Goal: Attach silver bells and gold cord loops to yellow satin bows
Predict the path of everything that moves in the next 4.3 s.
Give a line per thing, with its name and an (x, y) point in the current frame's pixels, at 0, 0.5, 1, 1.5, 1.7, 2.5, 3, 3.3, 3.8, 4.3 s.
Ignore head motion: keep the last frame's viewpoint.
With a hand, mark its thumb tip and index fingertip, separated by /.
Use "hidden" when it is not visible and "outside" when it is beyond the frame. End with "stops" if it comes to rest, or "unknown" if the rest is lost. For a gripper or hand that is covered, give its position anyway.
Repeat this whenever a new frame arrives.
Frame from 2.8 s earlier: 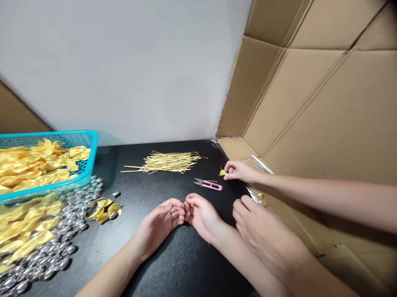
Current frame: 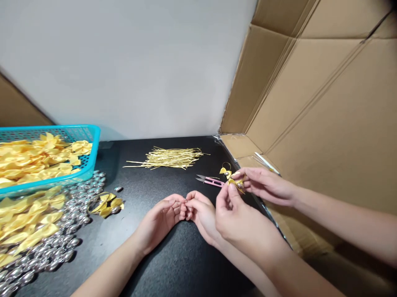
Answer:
left hand: (177, 201)/(185, 205) (178, 201)/(185, 204) (180, 202)/(185, 204) (192, 201)/(193, 196) (192, 203)/(195, 200) (188, 204)/(191, 203) stops

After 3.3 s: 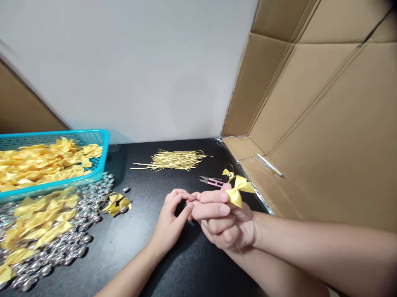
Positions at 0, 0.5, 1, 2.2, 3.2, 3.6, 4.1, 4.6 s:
yellow satin bow with silver bell and gold loop: hidden hidden (213, 195) (195, 205) (181, 211) (180, 215) (185, 210) (188, 210)
left hand: (193, 203)/(196, 204) (193, 203)/(196, 203) (193, 202)/(196, 203) (196, 204)/(198, 200) (174, 213)/(173, 209) (174, 216)/(174, 217) (176, 215)/(179, 214) (176, 218)/(183, 217)
right hand: (218, 176)/(225, 201) (208, 184)/(213, 186) (219, 186)/(223, 194) (201, 190)/(202, 184) (191, 209)/(187, 210) (186, 216)/(185, 219) (186, 216)/(184, 213) (187, 208)/(184, 214)

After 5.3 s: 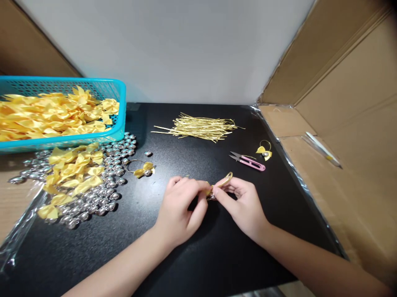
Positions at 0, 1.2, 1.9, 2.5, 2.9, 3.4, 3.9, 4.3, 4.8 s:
left hand: (202, 193)/(210, 195) (206, 190)/(209, 191) (204, 191)/(205, 193) (204, 190)/(205, 192) (205, 194)/(212, 197) (203, 189)/(205, 192) (207, 191)/(208, 193) (200, 189)/(206, 191) (201, 187)/(204, 189)

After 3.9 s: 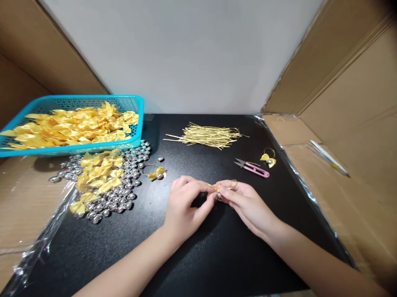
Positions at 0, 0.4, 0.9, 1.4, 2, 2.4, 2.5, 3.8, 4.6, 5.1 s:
right hand: (219, 189)/(217, 191) (219, 188)/(219, 193) (218, 189)/(219, 193) (217, 193)/(219, 197) (218, 191)/(220, 197) (218, 191)/(219, 195) (218, 189)/(219, 195) (215, 201)/(216, 198) (221, 190)/(221, 198) (221, 191)/(221, 196)

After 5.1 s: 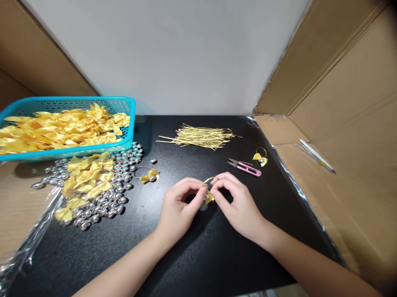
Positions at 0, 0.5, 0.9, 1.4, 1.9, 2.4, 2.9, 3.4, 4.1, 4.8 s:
yellow satin bow with silver bell and gold loop: (209, 195) (209, 193) (207, 197) (211, 196) (211, 189) (206, 187) (208, 187) (207, 186) stops
left hand: (205, 190)/(209, 194) (206, 189)/(209, 193) (209, 201)/(211, 202) (202, 198)/(207, 199) (210, 194)/(214, 200) (205, 195)/(205, 196) (206, 196)/(204, 198) (212, 196)/(207, 201) (207, 196)/(204, 200) (207, 197)/(204, 202)
right hand: (214, 191)/(214, 196) (223, 184)/(221, 186) (213, 199)/(210, 190) (214, 193)/(210, 195) (214, 190)/(211, 193) (210, 197)/(206, 186) (215, 190)/(214, 194) (216, 189)/(210, 196) (208, 194)/(208, 197) (209, 193)/(210, 197)

